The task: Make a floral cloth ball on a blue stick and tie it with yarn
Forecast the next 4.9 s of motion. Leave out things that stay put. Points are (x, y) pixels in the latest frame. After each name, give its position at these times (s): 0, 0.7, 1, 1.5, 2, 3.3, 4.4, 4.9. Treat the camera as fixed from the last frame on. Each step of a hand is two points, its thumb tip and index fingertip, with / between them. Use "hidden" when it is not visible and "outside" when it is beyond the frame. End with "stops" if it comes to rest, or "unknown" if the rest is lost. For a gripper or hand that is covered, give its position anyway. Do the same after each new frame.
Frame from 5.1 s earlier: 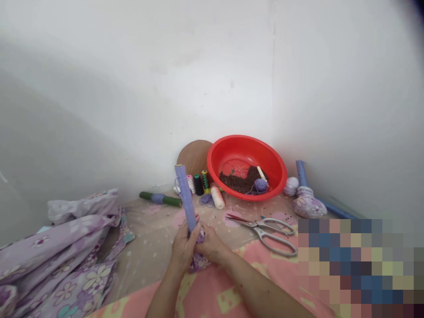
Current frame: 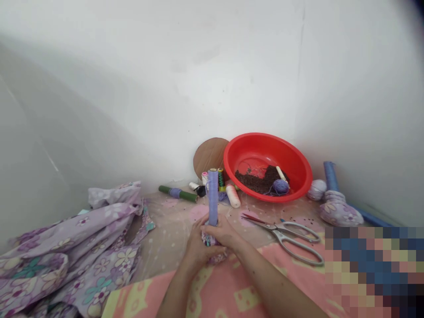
floral cloth ball on blue stick: (213, 221) (209, 221) (206, 222) (204, 224) (206, 224) (206, 224) (204, 224) (208, 224)
right hand: (204, 229)/(202, 226) (201, 228)/(198, 223) (205, 222)/(199, 216) (211, 232)/(210, 236) (213, 230)/(208, 230) (217, 233)/(211, 230) (211, 231)/(211, 236) (211, 239)/(212, 239)

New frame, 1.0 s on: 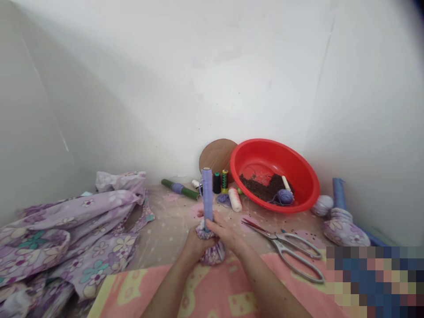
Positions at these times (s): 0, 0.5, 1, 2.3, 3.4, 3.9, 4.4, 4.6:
left hand: (217, 238)/(216, 230) (215, 235)/(212, 230) (215, 235)/(212, 226) (212, 236)/(210, 228) (215, 240)/(213, 233) (213, 239)/(211, 231) (211, 236)/(210, 232) (208, 231)/(210, 230)
right hand: (207, 220)/(201, 214) (212, 232)/(210, 235) (214, 230)/(208, 228) (218, 233)/(212, 229) (212, 230)/(211, 235) (211, 238)/(212, 238) (207, 236)/(207, 237) (205, 234)/(207, 234)

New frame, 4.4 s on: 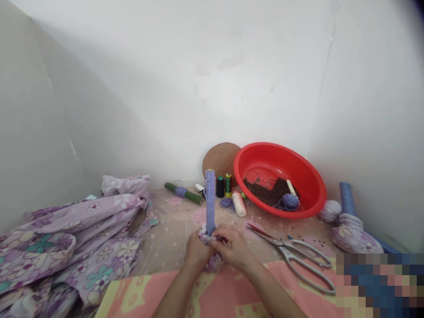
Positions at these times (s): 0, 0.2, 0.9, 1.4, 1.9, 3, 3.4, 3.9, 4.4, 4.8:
right hand: (212, 242)/(212, 242) (210, 240)/(212, 239) (210, 238)/(209, 241) (210, 238)/(211, 243) (213, 203)/(215, 195) (198, 197)/(201, 202) (226, 235)/(219, 228) (222, 236)/(220, 238) (220, 234)/(216, 237) (219, 235)/(215, 241)

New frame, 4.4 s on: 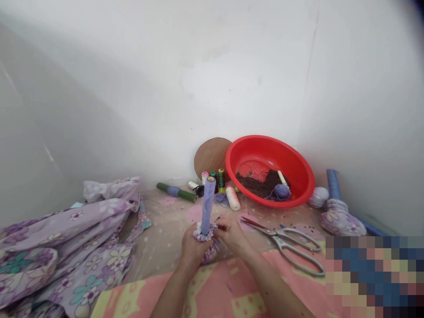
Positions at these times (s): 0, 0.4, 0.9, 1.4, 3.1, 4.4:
floral cloth ball on blue stick: (205, 227) (206, 227) (201, 225) (186, 227) (185, 222) (182, 223)
left hand: (209, 238)/(208, 232) (216, 238)/(211, 228) (213, 237)/(209, 230) (197, 221)/(196, 223) (207, 222)/(203, 220) (202, 224)/(199, 223)
right hand: (214, 231)/(210, 234) (213, 231)/(209, 238) (213, 230)/(206, 234) (223, 213)/(218, 216) (211, 221)/(208, 223) (205, 233)/(200, 224)

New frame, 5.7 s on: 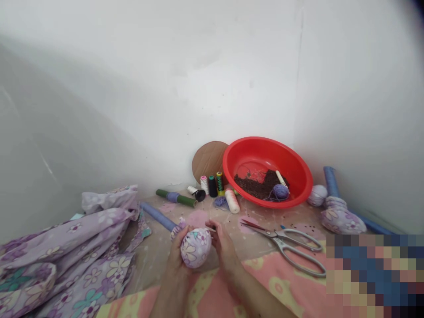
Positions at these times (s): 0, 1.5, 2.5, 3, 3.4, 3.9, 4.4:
floral cloth ball on blue stick: (180, 234) (184, 232) (198, 234) (202, 233) (203, 234) (197, 230) (200, 227)
left hand: (190, 228)/(191, 230) (203, 230)/(201, 232) (217, 241)/(213, 238) (219, 243)/(214, 233) (220, 242)/(216, 231) (212, 236)/(207, 233) (211, 237)/(210, 232)
right hand: (220, 226)/(208, 224) (206, 238)/(203, 234) (206, 271)/(201, 244) (207, 274)/(201, 254) unknown

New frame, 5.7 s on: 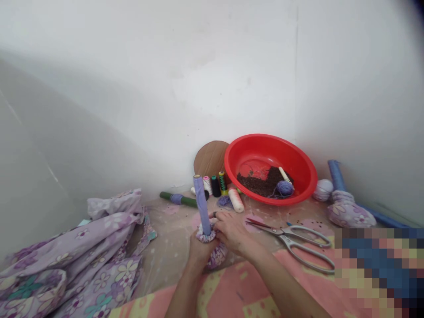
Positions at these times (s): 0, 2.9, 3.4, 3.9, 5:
right hand: (218, 234)/(213, 235) (218, 233)/(209, 226) (205, 240)/(205, 237) (203, 234)/(202, 232) (208, 232)/(206, 235)

